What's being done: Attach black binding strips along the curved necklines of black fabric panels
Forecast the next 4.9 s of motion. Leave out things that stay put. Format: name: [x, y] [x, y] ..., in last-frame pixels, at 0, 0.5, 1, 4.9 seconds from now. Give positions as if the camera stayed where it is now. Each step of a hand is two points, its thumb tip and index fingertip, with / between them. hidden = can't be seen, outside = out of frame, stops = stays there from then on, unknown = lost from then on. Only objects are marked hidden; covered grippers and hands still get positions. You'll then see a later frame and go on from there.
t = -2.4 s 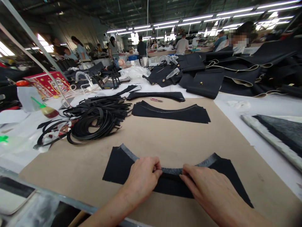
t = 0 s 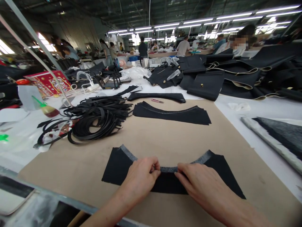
black binding strip: [168, 174] [167, 174] [166, 174] [162, 173]
left hand: [157, 172]/[159, 174] [157, 171]/[158, 173] [156, 171]/[157, 174] [174, 182]/[182, 176]
right hand: [179, 171]/[183, 180] [179, 170]/[182, 179] [177, 170]/[181, 179] [191, 168]/[195, 172]

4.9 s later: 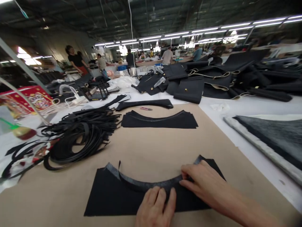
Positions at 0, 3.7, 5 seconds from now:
black binding strip: [153, 190] [156, 187] [163, 186]
right hand: [183, 178]/[187, 182] [209, 161]/[210, 164] unknown

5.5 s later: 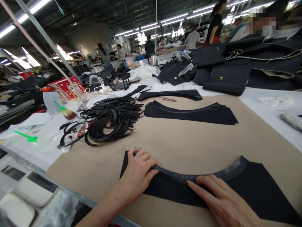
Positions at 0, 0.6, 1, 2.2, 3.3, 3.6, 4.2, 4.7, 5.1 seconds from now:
black binding strip: [193, 181] [194, 181] [191, 180] [182, 181] [179, 181] [180, 182] [176, 181] [175, 179] [173, 181]
black fabric panel with curved neckline: [193, 193] [193, 193] [193, 193] [193, 193] [193, 193] [193, 193] [176, 191] [174, 189] [173, 190]
left hand: [156, 169]/[158, 170] [150, 165]/[152, 166] [151, 164]/[149, 164] [141, 157]/[138, 152] [134, 153]/[135, 152] [128, 159]/[137, 157] [134, 157]/[140, 155] [134, 155]/[140, 158] [126, 158]/[138, 157]
right hand: [215, 197]/[188, 184] [213, 197]/[190, 185] [177, 191]/[160, 176] [168, 183]/[154, 173] [152, 178]/[145, 166] [151, 175]/[145, 165] [145, 161]/[142, 156] [147, 164]/[140, 163] [148, 168]/[140, 160]

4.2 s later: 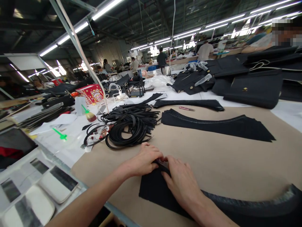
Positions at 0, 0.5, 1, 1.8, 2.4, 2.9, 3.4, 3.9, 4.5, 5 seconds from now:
black binding strip: [208, 199] [205, 197] [204, 199] hidden hidden hidden hidden hidden [226, 204] [227, 205]
black fabric panel with curved neckline: [208, 211] [206, 210] [205, 210] [194, 205] [193, 203] [194, 201] [194, 203] [206, 208] [221, 214] [219, 215]
left hand: [156, 165]/[163, 164] [156, 163]/[162, 167] [148, 165]/[161, 165] [148, 173]/[157, 166] [148, 175]/[155, 166] [147, 175]/[154, 168] [148, 175]/[154, 167] [144, 172]/[154, 168] [165, 175]/[174, 179] [167, 176]/[176, 181]
right hand: [168, 171]/[164, 165] [170, 174]/[162, 172] [171, 180]/[162, 169] [164, 174]/[157, 171] [163, 172]/[152, 164] [162, 170]/[150, 159] [162, 167]/[151, 158] [171, 170]/[163, 157] [182, 185]/[178, 182] [185, 185]/[179, 185]

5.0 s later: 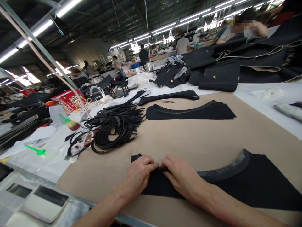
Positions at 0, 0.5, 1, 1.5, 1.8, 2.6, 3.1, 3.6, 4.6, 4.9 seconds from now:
black binding strip: [199, 178] [205, 178] [211, 179] hidden hidden hidden hidden hidden hidden hidden
black fabric panel with curved neckline: [198, 188] [200, 188] [204, 189] [204, 191] [206, 193] [207, 195] [200, 202] [201, 203] [207, 205] [212, 210]
left hand: [151, 167]/[160, 169] [149, 173]/[162, 171] [161, 173]/[172, 172] [162, 178]/[175, 173] [160, 183]/[173, 176] [177, 193]/[186, 181] [175, 188]/[181, 179] [185, 190]/[196, 190] [199, 209]/[211, 193] [203, 200]/[213, 196]
right hand: [167, 171]/[162, 172] [175, 174]/[170, 177] [178, 174]/[174, 175] [182, 178]/[179, 181] [186, 180]/[187, 186] [193, 181]/[195, 186] [201, 189]/[198, 190] [202, 188]/[202, 193] [223, 193]/[227, 199] [228, 195]/[229, 200]

